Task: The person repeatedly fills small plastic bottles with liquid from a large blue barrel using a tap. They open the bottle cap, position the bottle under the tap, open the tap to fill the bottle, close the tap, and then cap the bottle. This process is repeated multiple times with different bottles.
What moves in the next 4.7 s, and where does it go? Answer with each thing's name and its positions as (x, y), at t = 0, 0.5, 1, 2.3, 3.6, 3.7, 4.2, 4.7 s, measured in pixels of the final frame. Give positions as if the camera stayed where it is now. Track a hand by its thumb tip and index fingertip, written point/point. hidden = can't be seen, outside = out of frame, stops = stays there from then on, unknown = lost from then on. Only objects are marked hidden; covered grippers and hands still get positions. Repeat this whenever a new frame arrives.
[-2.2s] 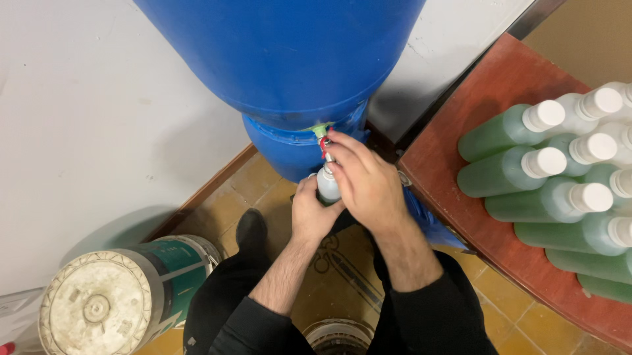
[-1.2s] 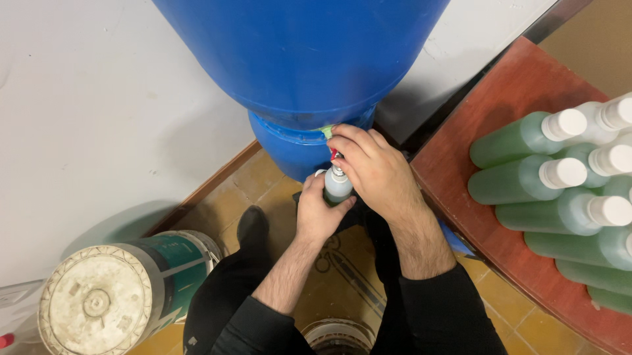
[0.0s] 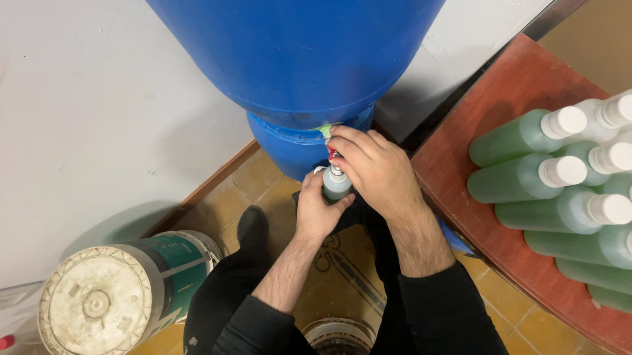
small translucent plastic bottle: (336, 184) (335, 185) (332, 184) (350, 246) (344, 223) (344, 221) stops
white screw cap: (318, 171) (318, 170) (318, 171) (339, 215) (360, 213) (359, 207) (353, 206) (351, 203)
left hand: (355, 197)/(333, 172) (354, 197)/(333, 173) (353, 198)/(332, 172) (356, 262)/(356, 224) (360, 243)/(347, 206) (359, 241)/(345, 205) (357, 237)/(342, 200) (356, 235)/(342, 199)
right hand: (329, 156)/(328, 139) (328, 156)/(328, 141) (323, 153)/(335, 141) (342, 210)/(356, 189) (356, 231)/(369, 188) (355, 233)/(366, 183) (383, 209)/(367, 183) (377, 207)/(378, 181)

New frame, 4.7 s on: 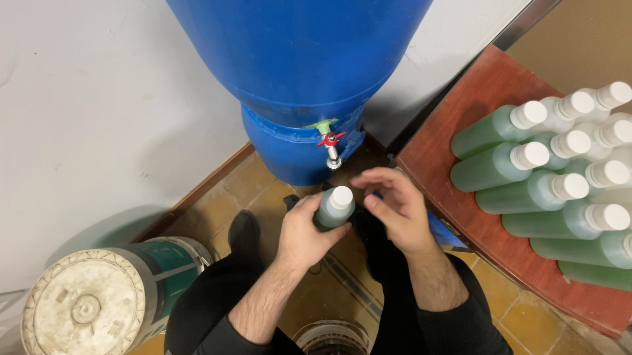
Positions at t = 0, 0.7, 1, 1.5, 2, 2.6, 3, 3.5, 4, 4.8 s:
small translucent plastic bottle: (333, 210) (333, 212) (338, 214) (413, 232) outside outside outside (609, 202) (620, 205) (620, 205)
white screw cap: (342, 196) (349, 202) (355, 203) (447, 228) outside outside outside outside outside outside
left hand: (348, 226)/(334, 193) (347, 229)/(333, 196) (351, 231)/(339, 198) (381, 263)/(376, 208) (370, 254)/(363, 234) (366, 253)/(360, 233) (364, 253)/(356, 236) stops
right hand: (367, 196)/(367, 172) (336, 212)/(349, 190) (342, 210)/(349, 188) (421, 232)/(437, 214) outside outside outside (610, 199)/outside outside outside

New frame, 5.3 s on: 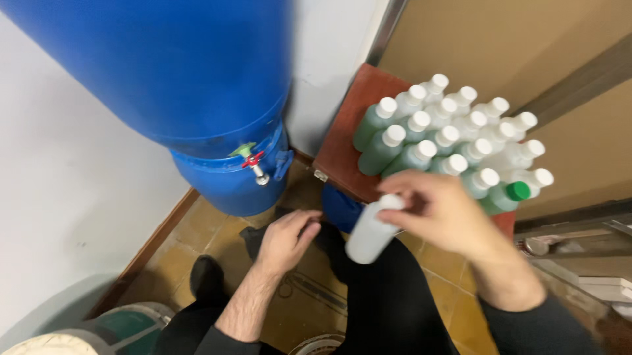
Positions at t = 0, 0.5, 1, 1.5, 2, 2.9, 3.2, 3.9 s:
small translucent plastic bottle: (372, 232) (301, 227) (292, 232) (293, 234) (278, 213) (264, 202) stops
white screw cap: (391, 204) (344, 210) (302, 214) (308, 216) hidden hidden hidden hidden
left hand: (316, 222)/(320, 217) (314, 236)/(297, 208) (307, 249)/(296, 214) (307, 249)/(298, 213) (292, 230)/(270, 209) (278, 203)/(257, 190) (283, 203)/(260, 191) (285, 207)/(266, 187)
right hand: (382, 211)/(386, 186) (294, 202)/(307, 192) (306, 227)/(297, 188) (299, 231)/(290, 188) (316, 192)/(306, 195) (231, 169)/(266, 173) (247, 170)/(266, 159) (287, 203)/(289, 207)

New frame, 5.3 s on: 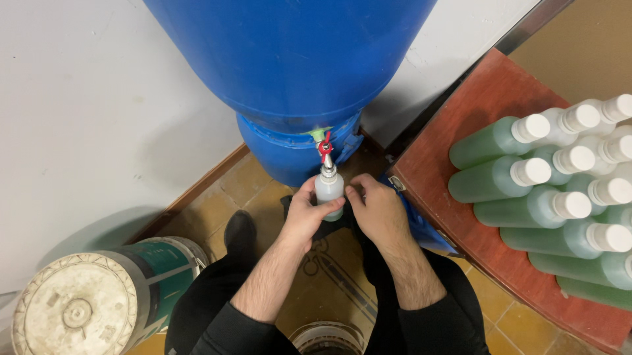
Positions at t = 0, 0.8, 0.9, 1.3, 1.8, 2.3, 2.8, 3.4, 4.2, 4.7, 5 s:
right hand: (348, 189)/(352, 184) (349, 189)/(351, 183) (350, 181)/(350, 179) (343, 167)/(339, 155) (327, 156)/(316, 140) (323, 160)/(313, 141) (321, 161)/(315, 143) (321, 161)/(318, 143) (321, 161)/(320, 144) (318, 160)/(319, 142) (315, 159)/(319, 141)

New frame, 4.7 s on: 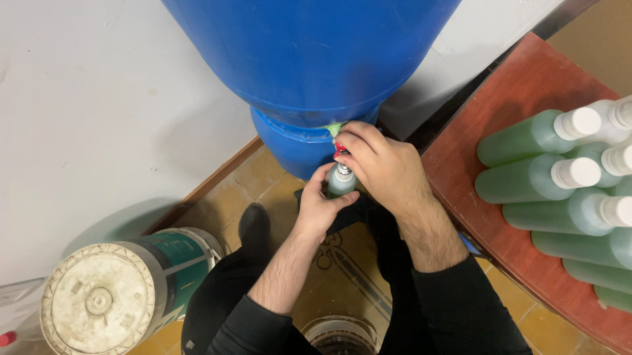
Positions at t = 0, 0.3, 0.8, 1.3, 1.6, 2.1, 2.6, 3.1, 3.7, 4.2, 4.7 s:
small translucent plastic bottle: (341, 182) (340, 182) (339, 183) (339, 190) (348, 203) (347, 218) (346, 216) (348, 214) (348, 219) stops
white screw cap: hidden hidden hidden (376, 175) (376, 203) (364, 212) (362, 210) (361, 205) (366, 213) stops
left hand: (362, 195)/(344, 165) (362, 195)/(345, 166) (360, 194)/(343, 166) (357, 203)/(341, 178) (366, 220)/(353, 189) (374, 238)/(362, 194) (370, 234)/(358, 191) (371, 233)/(356, 190) (371, 236)/(360, 194) (364, 233)/(359, 195) (366, 234)/(362, 192)
right hand: (335, 155)/(336, 136) (331, 154)/(336, 135) (330, 150)/(342, 136) (373, 173)/(367, 155) (368, 211)/(381, 185) (359, 223)/(363, 197) (357, 225)/(367, 193) (388, 208)/(382, 188) (354, 221)/(365, 197) (354, 214)/(374, 201) (358, 220)/(370, 201)

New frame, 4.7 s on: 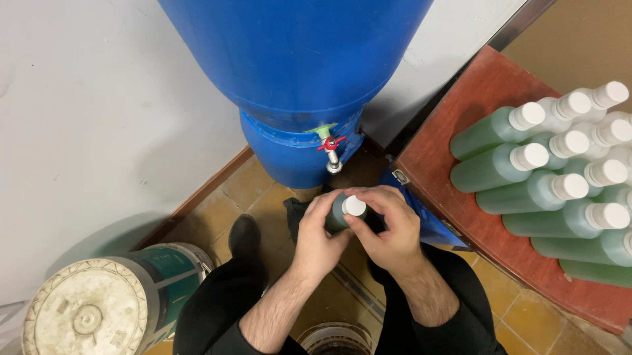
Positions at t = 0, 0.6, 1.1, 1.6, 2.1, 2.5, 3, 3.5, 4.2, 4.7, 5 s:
small translucent plastic bottle: (340, 214) (344, 213) (518, 242) outside outside outside outside outside outside outside outside
white screw cap: (354, 205) (360, 203) (596, 250) outside outside outside outside outside outside outside outside
left hand: (353, 229)/(347, 190) (357, 230)/(350, 189) (384, 245)/(374, 200) (366, 224)/(370, 209) (363, 222)/(366, 213) (360, 222)/(364, 214) (362, 222)/(366, 215) stops
right hand: (346, 213)/(355, 195) (350, 210)/(361, 189) (543, 267)/(614, 253) outside outside outside outside outside outside outside outside

